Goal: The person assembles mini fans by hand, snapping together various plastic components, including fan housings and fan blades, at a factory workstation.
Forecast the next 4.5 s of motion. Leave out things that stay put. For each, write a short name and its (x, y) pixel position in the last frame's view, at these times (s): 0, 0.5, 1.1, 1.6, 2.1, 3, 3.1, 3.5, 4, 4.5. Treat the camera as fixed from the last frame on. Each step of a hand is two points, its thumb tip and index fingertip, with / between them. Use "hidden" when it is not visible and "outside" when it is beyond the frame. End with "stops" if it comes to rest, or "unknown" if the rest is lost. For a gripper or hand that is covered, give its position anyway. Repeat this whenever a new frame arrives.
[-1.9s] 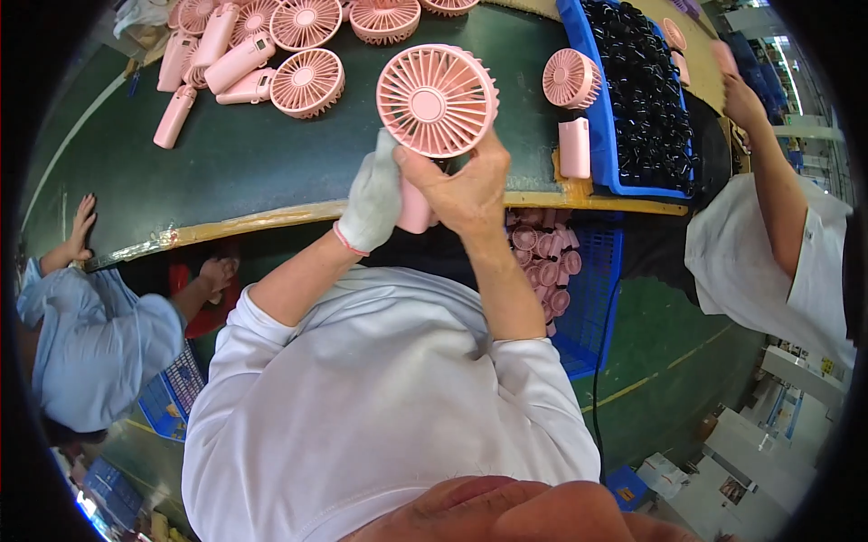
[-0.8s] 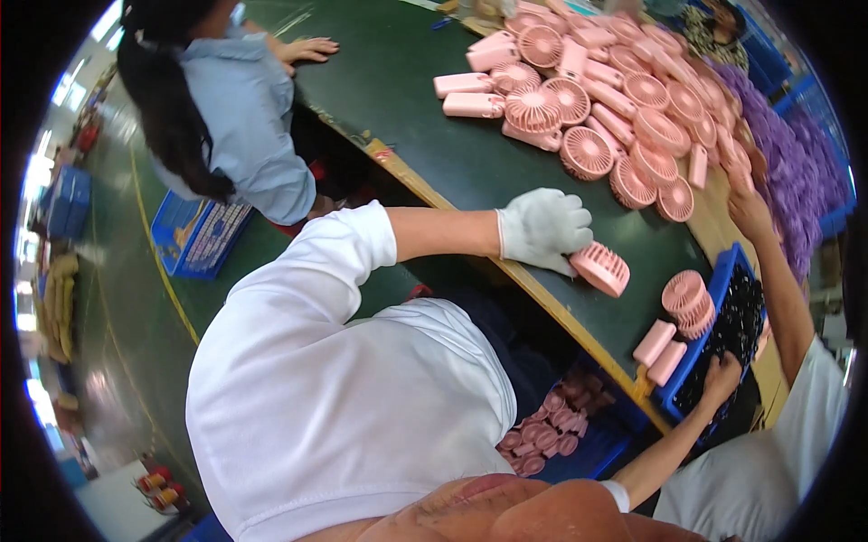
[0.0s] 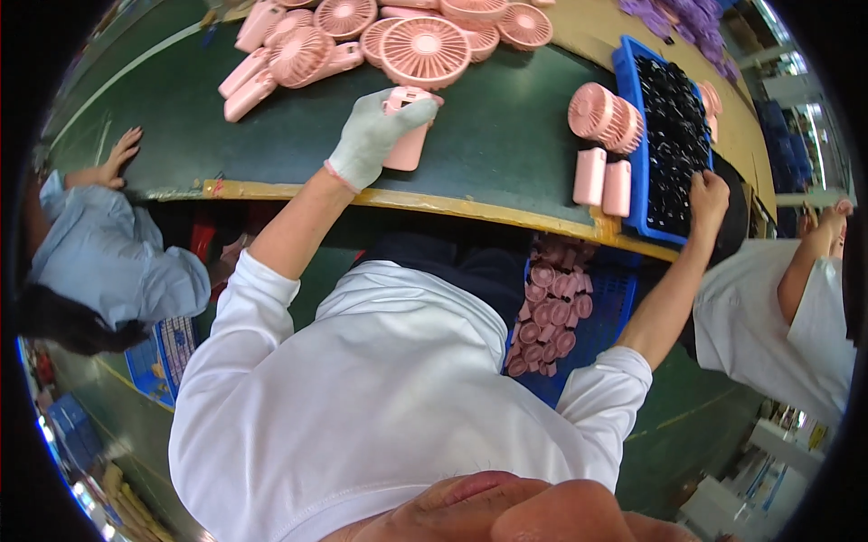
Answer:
pink mini fan: (419, 79) (499, 122) (498, 135) (545, 119) (564, 122) stops
pink mini fan: (292, 64) (292, 64) (292, 64) (292, 64) (277, 71) (346, 105) (339, 98) (463, 119) (473, 139) (489, 151)
small black plastic clip: hidden (490, 162) (467, 160) (547, 142) hidden hidden hidden hidden hidden hidden
small black plastic clip: hidden hidden hidden hidden hidden (658, 134) (645, 132) (459, 157) (443, 164) (454, 173)
left hand: (425, 101)/(431, 105) (489, 145)/(489, 167) (495, 173)/(485, 162) (405, 114)/(406, 102) (277, 92)/(256, 72) (345, 115)/(320, 129) (335, 105)/(326, 125) (443, 146)/(451, 160) (474, 178)/(455, 173) (482, 179)/(470, 178)
right hand: (693, 172)/(695, 175) (510, 166)/(509, 158) (518, 147)/(466, 144) (523, 132)/(546, 137) (637, 147)/(642, 149) (653, 150)/(665, 140) (639, 147)/(651, 136) (461, 188)/(466, 169) (469, 179)/(465, 171) (504, 161)/(460, 153)

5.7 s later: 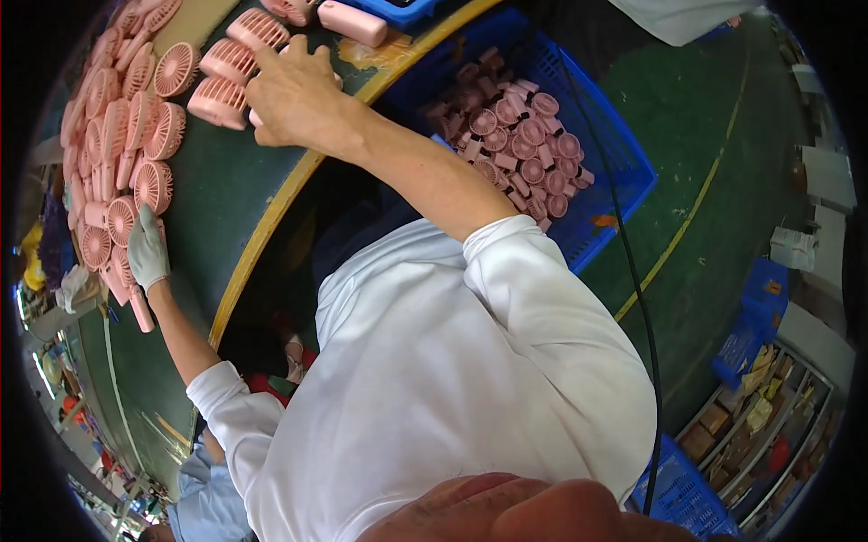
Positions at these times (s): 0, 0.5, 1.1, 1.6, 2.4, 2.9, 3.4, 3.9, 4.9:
pink mini fan: (267, 41) (501, 114) hidden hidden hidden hidden hidden hidden hidden
pink mini fan: (241, 68) (473, 130) hidden hidden hidden hidden hidden hidden hidden
pink mini fan: (235, 107) (460, 169) hidden hidden hidden hidden hidden hidden hidden
pink mini fan: (152, 198) (163, 227) (183, 220) (203, 197) (204, 200) (171, 224) (150, 231) (210, 163) (235, 140)
small black plastic clip: hidden hidden hidden hidden outside (229, 151) (218, 237) (255, 191) hidden
left hand: (151, 212)/(148, 220) (178, 228)/(159, 247) (192, 226)/(175, 245) (217, 208)/(197, 222) (218, 214)/(200, 229) (176, 231)/(188, 243) (158, 258)/(181, 214) (294, 184)/(265, 168) (252, 166)/(265, 156)
right hand: (270, 128)/(269, 101) (481, 199)/(487, 179) (487, 157)/(492, 158) outside outside (238, 167)/(240, 154) (228, 251)/(220, 229) (258, 182)/(260, 181) (266, 159)/(261, 116)

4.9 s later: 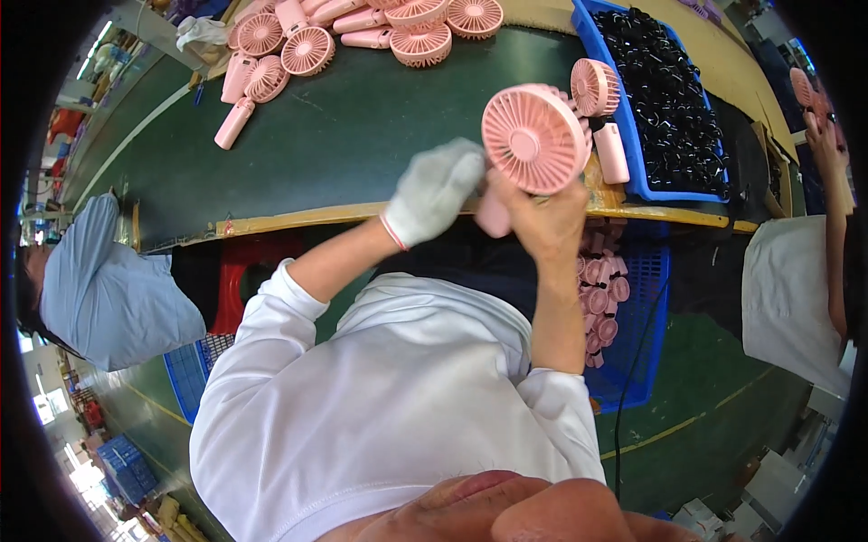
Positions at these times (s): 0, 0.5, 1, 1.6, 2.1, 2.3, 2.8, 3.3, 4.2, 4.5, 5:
pink mini fan: (523, 160) (571, 105) stops
pink mini fan: (406, 42) (412, 50) (422, 71) (438, 120) (404, 92) (388, 86) (441, 113) (477, 148) (569, 299) hidden hidden
pink mini fan: hidden (396, 19) (396, 19) (396, 19) (396, 19) (396, 19) (396, 19) (396, 19) (398, 65) (422, 73) (454, 136)
small black plastic clip: hidden hidden hidden (625, 109) (483, 154) (469, 149) (421, 147) (470, 165) (566, 311) hidden hidden
left hand: (474, 165)/(480, 165) (399, 42)/(381, 30) (425, 86)/(403, 64) (431, 144)/(405, 116) (401, 101)/(393, 124) (386, 108)/(411, 111) (441, 153)/(431, 157) (444, 140)/(478, 180) (387, 59)/(382, 43) (410, 84)/(400, 68) (432, 146)/(427, 123)
right hand: (493, 177)/(519, 146) (574, 106)/(597, 110) (644, 120)/(645, 112) (622, 113)/(631, 92) (473, 165)/(490, 132) (457, 163)/(471, 135) (452, 162)/(445, 165) (496, 147)/(452, 151) (559, 303)/(567, 307) (544, 309)/(550, 317) (667, 178)/(667, 174)

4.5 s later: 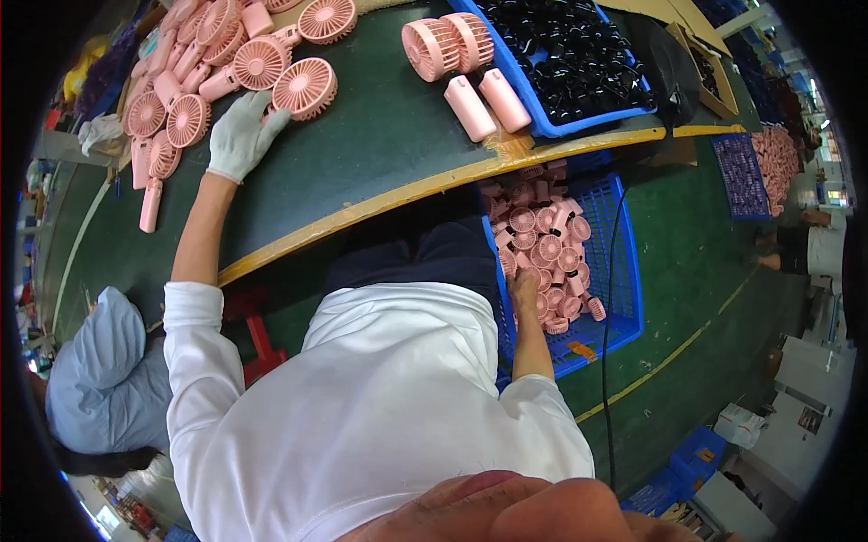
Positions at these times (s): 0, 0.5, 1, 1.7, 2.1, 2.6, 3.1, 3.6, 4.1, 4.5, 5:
pink mini fan: (290, 98) (332, 147) (325, 140) (262, 136) (317, 169) (367, 174) (434, 185) (533, 248) hidden hidden hidden
pink mini fan: (247, 70) (247, 70) (247, 70) (247, 70) (247, 70) (247, 70) (247, 70) (247, 70) (304, 123) (361, 133) (364, 140)
small black plastic clip: hidden hidden (559, 39) (340, 187) (307, 219) hidden hidden hidden hidden hidden hidden
left hand: (284, 112)/(271, 101) (319, 163)/(305, 145) (312, 156)/(296, 142) (264, 160)/(291, 143) (319, 207)/(320, 195) (304, 194)/(340, 190) (403, 217)/(403, 191) (248, 79)/(218, 70) (308, 147)/(280, 129) (358, 157)/(324, 151) (360, 168)/(327, 157)
right hand: (505, 273)/(514, 278) (574, 104)/(574, 100) (555, 47)/(555, 27) (333, 210)/(339, 181) (330, 229)/(330, 215) (357, 186)/(337, 196) (402, 201)/(437, 147) (521, 260)/(537, 253) (516, 197)/(520, 198) (532, 63)/(541, 59) (540, 61)/(544, 54)

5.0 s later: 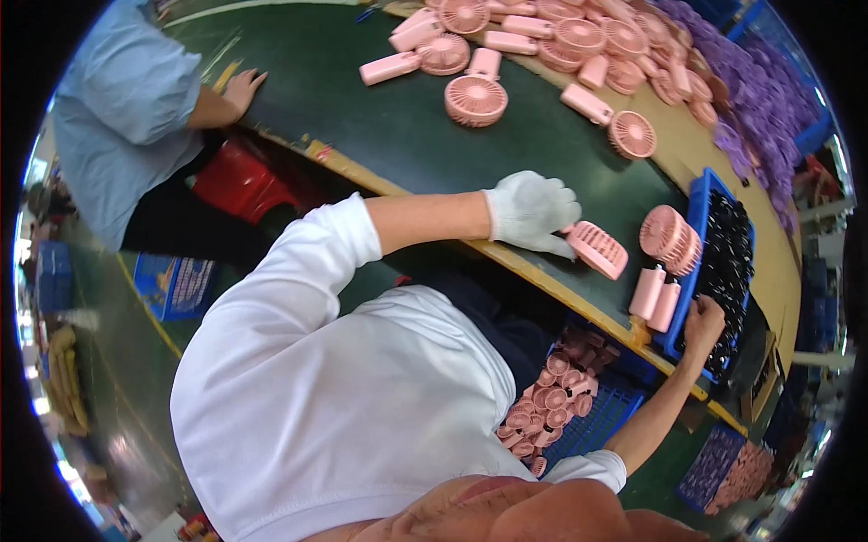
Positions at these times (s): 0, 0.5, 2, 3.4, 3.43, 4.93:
pink mini fan: (582, 241) (579, 243) (580, 223) (627, 260) (623, 266) hidden
pink mini fan: (479, 89) (479, 89) (479, 89) (495, 104) (500, 115) (587, 276)
small black plastic clip: hidden (706, 297) (550, 231) (625, 277) (627, 291) hidden
left hand: (566, 255)/(553, 221) (563, 253)/(551, 227) (568, 251)/(553, 244) (495, 104)/(487, 90) (501, 114)/(493, 99) (573, 285)/(571, 252)
right hand: (691, 301)/(696, 298) (695, 301)/(709, 293) (598, 264)/(567, 248) (615, 286)/(634, 274) (612, 295)/(630, 284) (701, 294)/(701, 291)

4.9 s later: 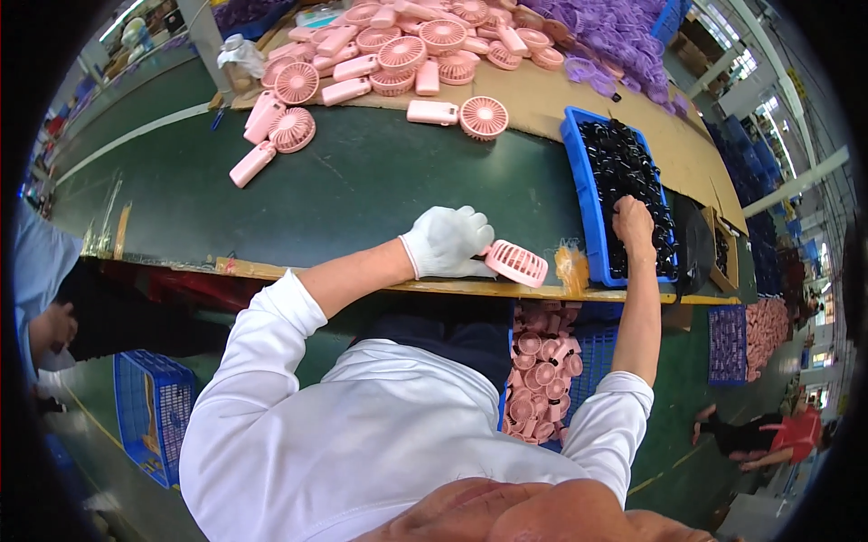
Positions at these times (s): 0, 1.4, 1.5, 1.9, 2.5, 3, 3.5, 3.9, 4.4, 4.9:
pink mini fan: (499, 256) (441, 153) (440, 154) (468, 176) (478, 199) (463, 183) (551, 185) (569, 196) stops
pink mini fan: (278, 142) (278, 142) (278, 142) (278, 142) (278, 142) (278, 142) (283, 133) (296, 129) (423, 198) (447, 234)
small black plastic clip: hidden (514, 188) (505, 186) (482, 201) (464, 213) (489, 212) hidden hidden hidden hidden
left hand: (488, 270)/(472, 244) (458, 178)/(461, 177) (455, 180)/(458, 180) (463, 190)/(461, 207) (482, 222)/(466, 228) (454, 180)/(476, 193) (267, 125)/(251, 124) (293, 129)/(279, 147) (422, 226)/(398, 190) (436, 254)/(424, 228)
right hand: (617, 210)/(617, 208) (512, 197)/(520, 185) (497, 195)/(504, 183) (474, 207)/(472, 200) (507, 208)/(474, 207) (477, 206)/(497, 196) (566, 201)/(569, 202) (626, 216)/(639, 215) (633, 203)/(635, 195) (645, 208)/(657, 201)

